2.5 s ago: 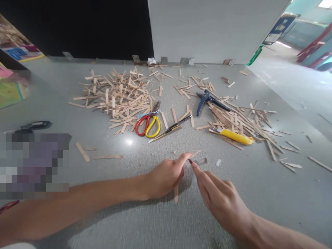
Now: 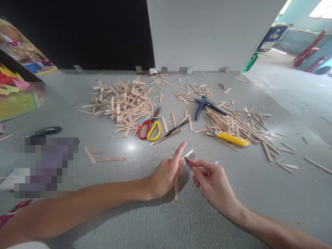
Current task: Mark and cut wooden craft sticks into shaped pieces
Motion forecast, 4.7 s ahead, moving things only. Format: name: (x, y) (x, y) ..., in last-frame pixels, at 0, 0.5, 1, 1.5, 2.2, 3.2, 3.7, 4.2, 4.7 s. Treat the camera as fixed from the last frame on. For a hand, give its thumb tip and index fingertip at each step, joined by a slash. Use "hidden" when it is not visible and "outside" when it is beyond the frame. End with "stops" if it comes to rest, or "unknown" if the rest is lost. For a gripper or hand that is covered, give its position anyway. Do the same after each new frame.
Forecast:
dark red craft knife: (189, 163) (189, 164) (195, 163) (201, 168) (199, 171) (192, 165) (194, 164) (191, 163) (186, 160)
notched wooden craft stick: (187, 154) (187, 152) (181, 151) (188, 150) (193, 156) (187, 152) stops
left hand: (183, 162)/(185, 143) (183, 161)/(184, 143) (184, 157)/(182, 143) (187, 156)/(189, 158) (182, 168)/(191, 156) (181, 158)/(183, 144) (184, 152)/(186, 144) (182, 157)/(184, 143) (182, 156)/(183, 142)
right hand: (188, 166)/(182, 165) (188, 167)/(183, 165) (193, 162)/(186, 163) (201, 167)/(189, 158) (201, 175)/(191, 163) (192, 166)/(183, 162) (194, 164)/(184, 158) (188, 161)/(182, 160) (191, 170)/(181, 161)

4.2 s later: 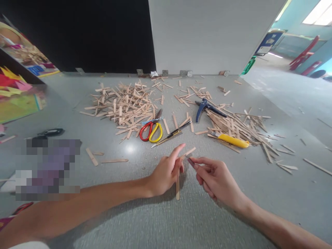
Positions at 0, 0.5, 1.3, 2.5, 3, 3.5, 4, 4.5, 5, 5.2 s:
dark red craft knife: (193, 165) (188, 161) (189, 160) (216, 158) (214, 157) (210, 159) (212, 159) (210, 159) stops
notched wooden craft stick: (188, 153) (188, 153) (188, 151) (192, 162) (196, 167) (195, 169) (194, 168) stops
left hand: (184, 158)/(186, 144) (184, 158)/(185, 144) (185, 157)/(184, 143) (192, 163)/(191, 167) (188, 175)/(195, 173) (189, 176)/(190, 181) (189, 172)/(190, 175) (188, 169)/(197, 160) (191, 178)/(198, 175) (191, 177)/(198, 174)
right hand: (190, 163)/(184, 161) (194, 171)/(183, 162) (195, 169)/(185, 160) (199, 159)/(200, 167) (199, 159)/(203, 168) (195, 163)/(201, 172) (196, 161)/(201, 171) (195, 163)/(200, 172) (192, 168)/(200, 173) (193, 167)/(200, 172)

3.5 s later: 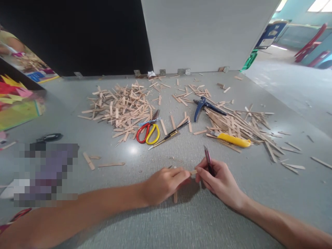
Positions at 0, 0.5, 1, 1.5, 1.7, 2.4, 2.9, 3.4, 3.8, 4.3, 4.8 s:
dark red craft knife: (209, 161) (210, 160) (208, 161) (206, 162) (206, 161) (203, 163) (198, 157) (196, 154) stops
notched wooden craft stick: (193, 172) (192, 170) (191, 169) (190, 170) (190, 170) (190, 171) (187, 165) (184, 163) stops
plain wooden craft stick: (175, 197) (175, 190) stops
left hand: (187, 179)/(188, 184) (187, 175)/(187, 178) (185, 171)/(193, 162) (188, 181)/(195, 178) (188, 181)/(195, 177) (187, 176)/(193, 173) (183, 174)/(192, 167) (183, 177)/(191, 169) (182, 173)/(189, 169) (181, 173)/(191, 169) (183, 173)/(190, 166)
right hand: (192, 165)/(199, 175) (193, 163)/(200, 173) (192, 166)/(198, 174) (189, 170)/(198, 175) (190, 170)/(198, 174) (189, 176)/(197, 177) (192, 166)/(192, 169) (186, 162)/(189, 166) (186, 161)/(190, 167) stops

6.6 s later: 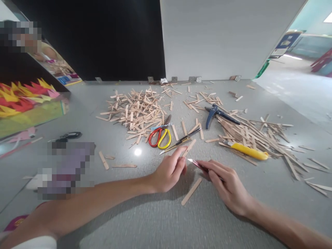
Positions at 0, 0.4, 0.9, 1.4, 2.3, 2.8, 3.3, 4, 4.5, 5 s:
notched wooden craft stick: (188, 149) (191, 151) (192, 156) (189, 157) (183, 152) (187, 153) (189, 161) (182, 159) (181, 144) (194, 153)
left hand: (186, 158)/(190, 150) (187, 160)/(192, 155) (184, 158)/(191, 158) (183, 156)/(189, 160) (181, 148)/(184, 157) (183, 152)/(185, 161) (181, 157)/(185, 165) (178, 155)/(181, 162) (178, 151)/(184, 154) (191, 155)/(186, 163)

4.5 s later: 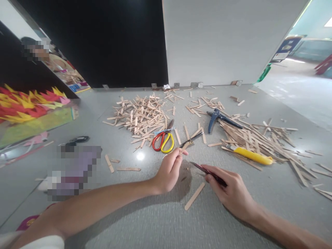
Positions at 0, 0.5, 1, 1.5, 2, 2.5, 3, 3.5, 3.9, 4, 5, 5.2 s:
dark red craft knife: (209, 173) (210, 171) (205, 166) (203, 169) (207, 171) (210, 172) (210, 177) (207, 165) (200, 169) stops
notched wooden craft stick: (184, 148) (197, 157) (194, 162) (197, 170) (197, 171) (198, 172) (198, 173) (195, 165) (195, 168) stops
plain wooden craft stick: (195, 196) (195, 196) (195, 196) (195, 196) (195, 196) (207, 191) (191, 196) stops
left hand: (181, 154)/(187, 157) (194, 159)/(189, 167) (192, 161)/(192, 165) (194, 165)/(189, 174) (196, 171)/(194, 179) (204, 202)/(201, 195) (194, 171)/(196, 169) (192, 165)/(192, 166) (190, 162)/(192, 168) (189, 162)/(192, 168) (188, 163)/(192, 171) (188, 164)/(193, 171)
right hand: (209, 173)/(198, 168) (212, 172)/(203, 166) (213, 173)/(200, 160) (210, 176)/(200, 165) (212, 174)/(203, 165) (213, 170)/(204, 163) (210, 173)/(206, 179) (214, 169)/(203, 163) (212, 175)/(201, 168) (212, 174)/(200, 168) (207, 173)/(196, 170) (207, 174)/(196, 172)

